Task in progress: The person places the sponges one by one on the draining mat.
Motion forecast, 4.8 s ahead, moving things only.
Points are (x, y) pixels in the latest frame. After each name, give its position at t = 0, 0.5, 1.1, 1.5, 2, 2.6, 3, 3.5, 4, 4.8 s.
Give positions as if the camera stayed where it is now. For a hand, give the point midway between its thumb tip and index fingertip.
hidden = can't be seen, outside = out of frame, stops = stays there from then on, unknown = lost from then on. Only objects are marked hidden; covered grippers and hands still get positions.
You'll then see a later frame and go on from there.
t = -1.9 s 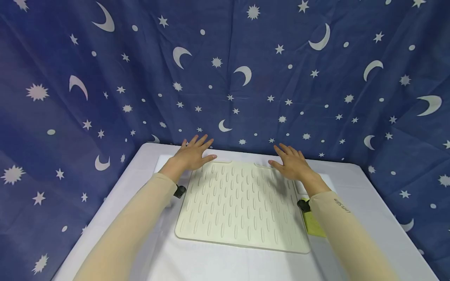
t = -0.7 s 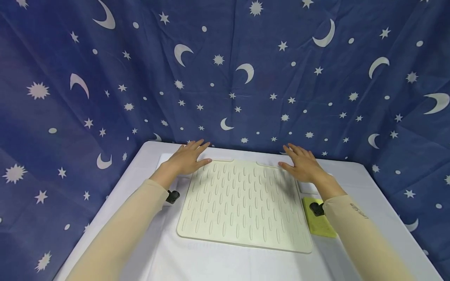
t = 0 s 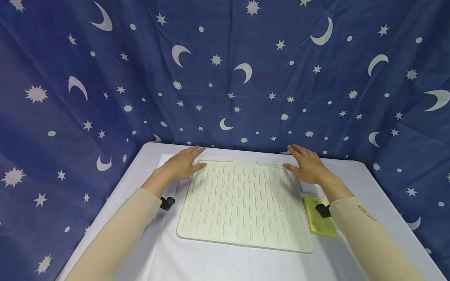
left hand: (205, 156) (202, 161) (198, 167) (196, 172) (194, 179) (192, 184) stops
right hand: (285, 155) (290, 159) (294, 164) (299, 166) (303, 169) (303, 175) (304, 179) stops

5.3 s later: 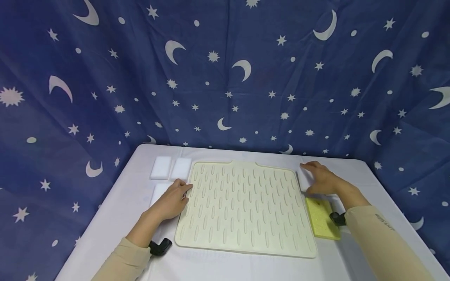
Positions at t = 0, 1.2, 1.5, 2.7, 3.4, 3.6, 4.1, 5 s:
white sponge: (307, 180) (291, 180) (287, 181) stops
right hand: (301, 178) (285, 179) (281, 179) (281, 180) (295, 185) (299, 187) (305, 198) (310, 212)

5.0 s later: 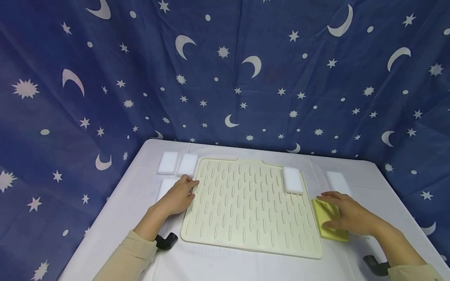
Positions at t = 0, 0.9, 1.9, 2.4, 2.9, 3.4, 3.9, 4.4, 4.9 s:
yellow sponge: (330, 220) (329, 219) (327, 215) (317, 214) (307, 213) (302, 212) stops
right hand: (317, 212) (319, 221) (317, 215) (308, 212) (298, 213) (293, 213) (292, 214) stops

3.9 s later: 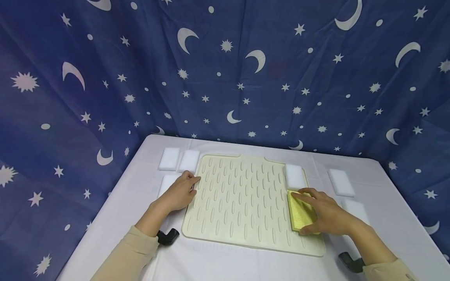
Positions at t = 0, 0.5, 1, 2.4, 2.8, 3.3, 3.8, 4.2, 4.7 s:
right hand: (294, 212) (292, 214) (292, 214) (314, 204) (323, 205) (334, 209) (341, 213) (344, 214) (346, 214)

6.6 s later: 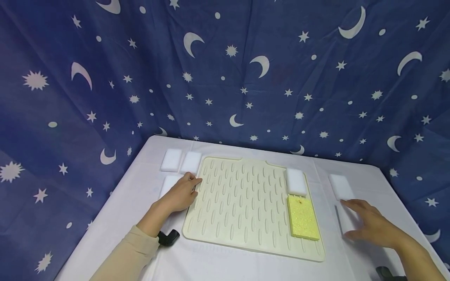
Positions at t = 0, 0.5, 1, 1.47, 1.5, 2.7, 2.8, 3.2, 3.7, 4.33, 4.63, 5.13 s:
white sponge: (351, 219) (347, 216) (343, 211) (336, 205) (336, 205) (319, 191) (317, 190) (310, 187) (300, 182) (288, 179) (284, 178) (279, 178)
right hand: (342, 218) (337, 216) (333, 211) (325, 205) (325, 205) (309, 193) (307, 191) (300, 186) (290, 182) (279, 177) (276, 176) (270, 177)

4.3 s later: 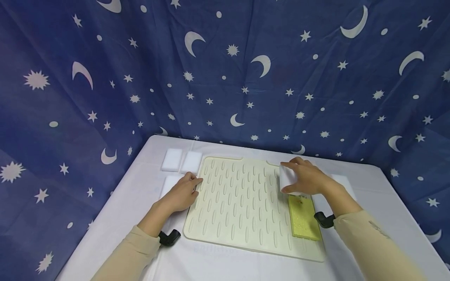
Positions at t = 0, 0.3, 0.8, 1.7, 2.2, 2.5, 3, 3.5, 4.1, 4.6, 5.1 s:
white sponge: (289, 179) (285, 178) (280, 178) (275, 178) stops
right hand: (280, 177) (277, 176) (271, 177) (266, 176) (265, 176) (265, 177) (265, 177) (265, 178) (264, 178) (266, 177) (273, 173)

